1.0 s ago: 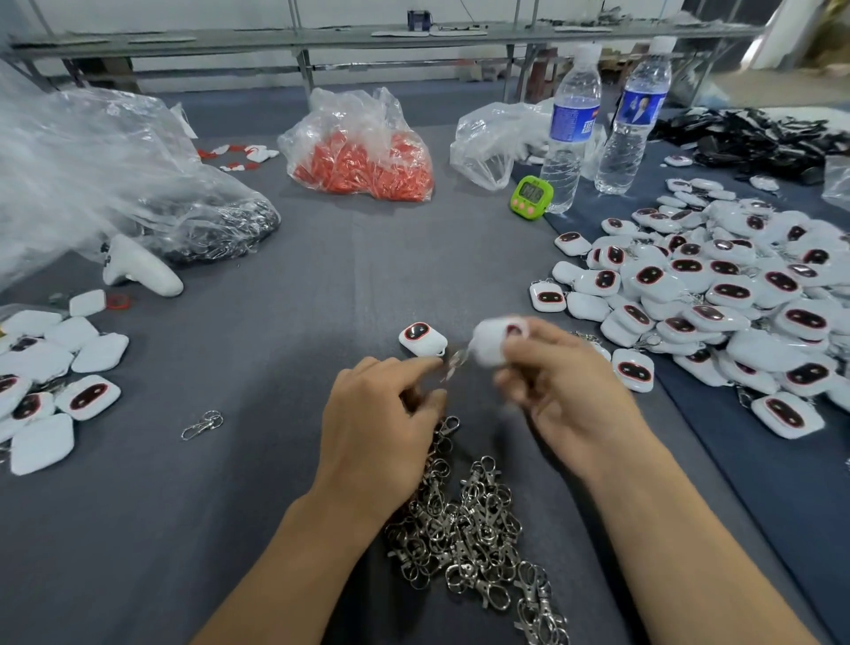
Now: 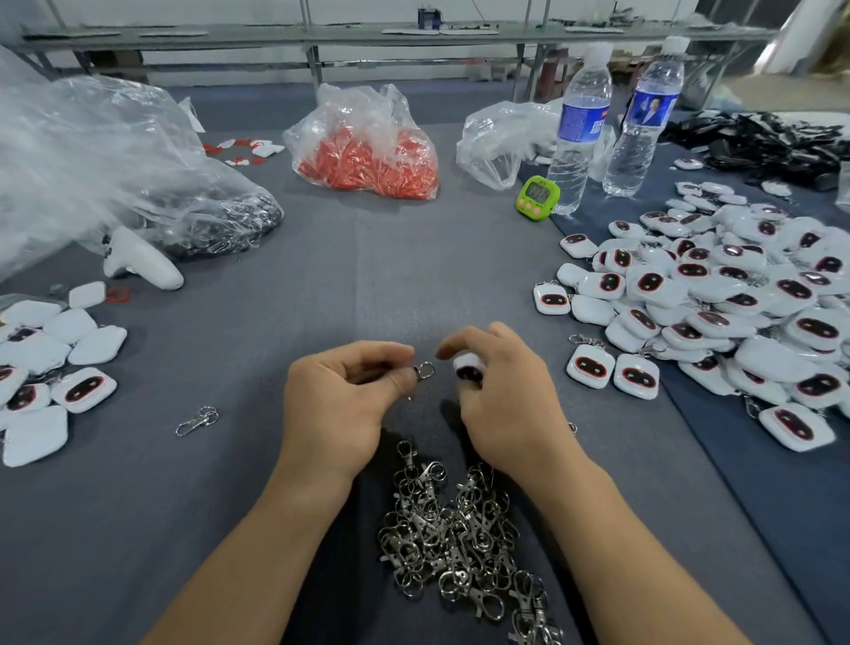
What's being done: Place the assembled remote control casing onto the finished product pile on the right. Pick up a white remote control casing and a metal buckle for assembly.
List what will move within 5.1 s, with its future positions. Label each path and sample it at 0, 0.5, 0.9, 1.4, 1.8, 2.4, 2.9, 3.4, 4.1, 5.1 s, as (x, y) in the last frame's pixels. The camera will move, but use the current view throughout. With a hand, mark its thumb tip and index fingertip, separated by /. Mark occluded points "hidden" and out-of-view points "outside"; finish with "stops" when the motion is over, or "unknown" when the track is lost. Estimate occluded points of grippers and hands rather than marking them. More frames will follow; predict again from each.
white remote casing with red-black button panel: (469, 368) (461, 388) (482, 381) (491, 357) (476, 361) (483, 361) (484, 362) (469, 345) (444, 370) (457, 362)
metal swivel buckle with ring: (421, 372) (423, 364) (441, 358) (415, 367) (429, 366) (435, 374) (432, 383) (408, 387) hidden (431, 396)
left hand: (416, 375)/(415, 345) (422, 370)/(419, 346) (433, 377)/(436, 357) (408, 351)/(418, 339) (425, 361)/(432, 342) (434, 372)/(439, 361) (423, 383)/(431, 390) (408, 400)/(402, 413) (417, 399)/(418, 407) (433, 363)/(446, 362)
right hand: (466, 379)/(437, 355) (426, 365)/(429, 371) (451, 350)/(451, 355) (451, 357)/(447, 359) (434, 357)/(428, 361) (434, 357)/(429, 359) (432, 361)/(427, 363) (452, 361)/(420, 334) (428, 371)/(428, 356) (456, 356)/(445, 348)

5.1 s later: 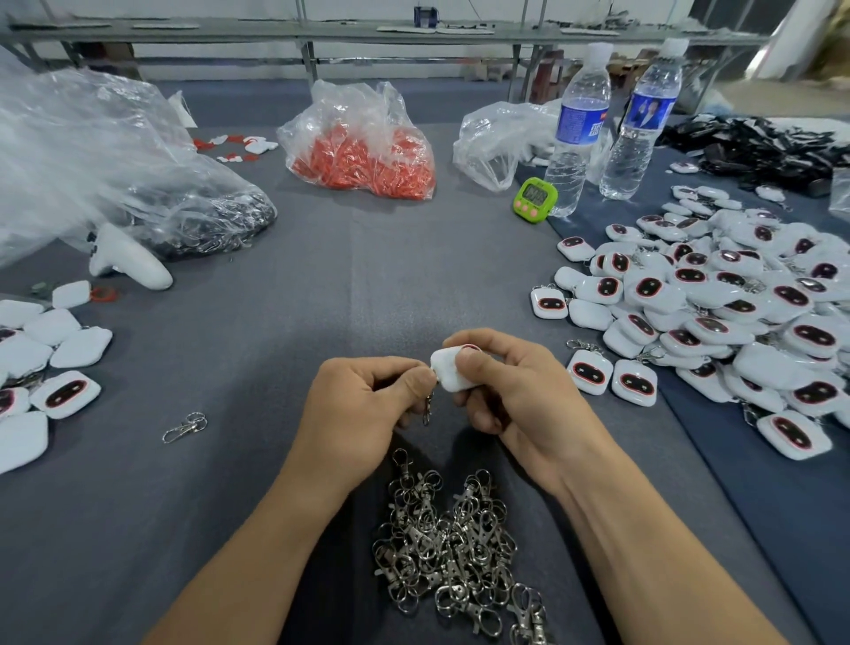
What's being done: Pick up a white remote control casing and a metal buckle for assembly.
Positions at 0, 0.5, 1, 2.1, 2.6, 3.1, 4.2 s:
white remote casing with red-black button panel: (454, 367) (450, 371) (451, 371) (448, 360) (442, 367) (451, 354) (436, 349)
metal swivel buckle with ring: (428, 402) (426, 378) (423, 384) hidden hidden (423, 377) (423, 406)
left hand: (431, 368)/(443, 367) (425, 374)/(428, 391) (429, 388)/(418, 421) (421, 376)/(430, 397) (416, 383)/(411, 422) (428, 363)/(445, 374) (435, 371)/(435, 335)
right hand: (454, 361)/(442, 352) (448, 364)/(440, 358) (445, 366)/(438, 357) (440, 356)/(435, 344) (432, 365)/(427, 354) (449, 350)/(441, 338) (439, 364)/(441, 338)

